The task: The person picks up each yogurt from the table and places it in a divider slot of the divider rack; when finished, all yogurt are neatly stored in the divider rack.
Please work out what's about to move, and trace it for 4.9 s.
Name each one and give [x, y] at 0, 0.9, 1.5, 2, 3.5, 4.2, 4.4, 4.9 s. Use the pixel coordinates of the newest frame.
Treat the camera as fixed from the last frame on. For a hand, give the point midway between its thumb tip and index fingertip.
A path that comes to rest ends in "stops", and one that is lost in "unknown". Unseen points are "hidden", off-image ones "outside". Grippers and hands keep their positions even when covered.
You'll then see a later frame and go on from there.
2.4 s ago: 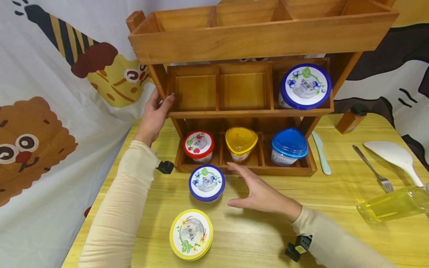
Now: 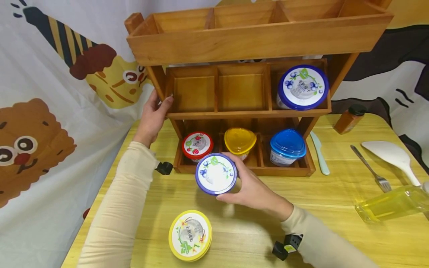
yogurt cup with blue-rimmed white lid: [217, 174] [238, 145] [249, 123] [248, 100] [239, 87] [240, 90] stops
right hand: [220, 175] [244, 147] [255, 125] [254, 102] [245, 88] [246, 88] [248, 88] [259, 94]

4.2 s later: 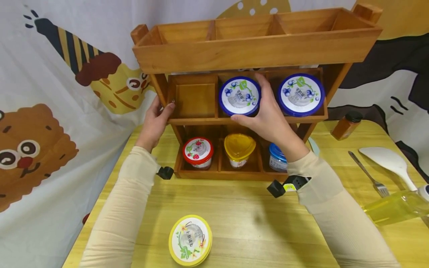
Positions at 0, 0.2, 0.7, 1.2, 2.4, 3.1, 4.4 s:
right hand: [245, 94] [247, 94] [258, 100] [264, 115] [222, 186] [215, 215] [194, 237]

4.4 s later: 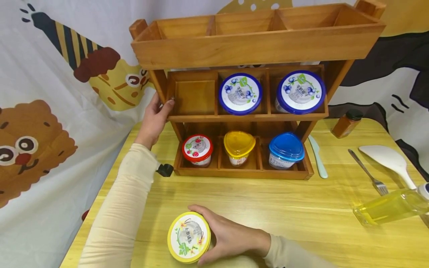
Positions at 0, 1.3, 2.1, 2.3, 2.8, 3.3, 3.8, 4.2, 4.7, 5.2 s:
yogurt cup with yellow-rimmed white lid: [189, 237] [194, 229] [197, 219] [199, 216] [202, 194] [207, 154] [202, 132] [191, 109] [185, 92] [185, 90]
right hand: [193, 235] [197, 230] [200, 220] [202, 217] [207, 195] [214, 157] [208, 133] [196, 110] [189, 92] [187, 88]

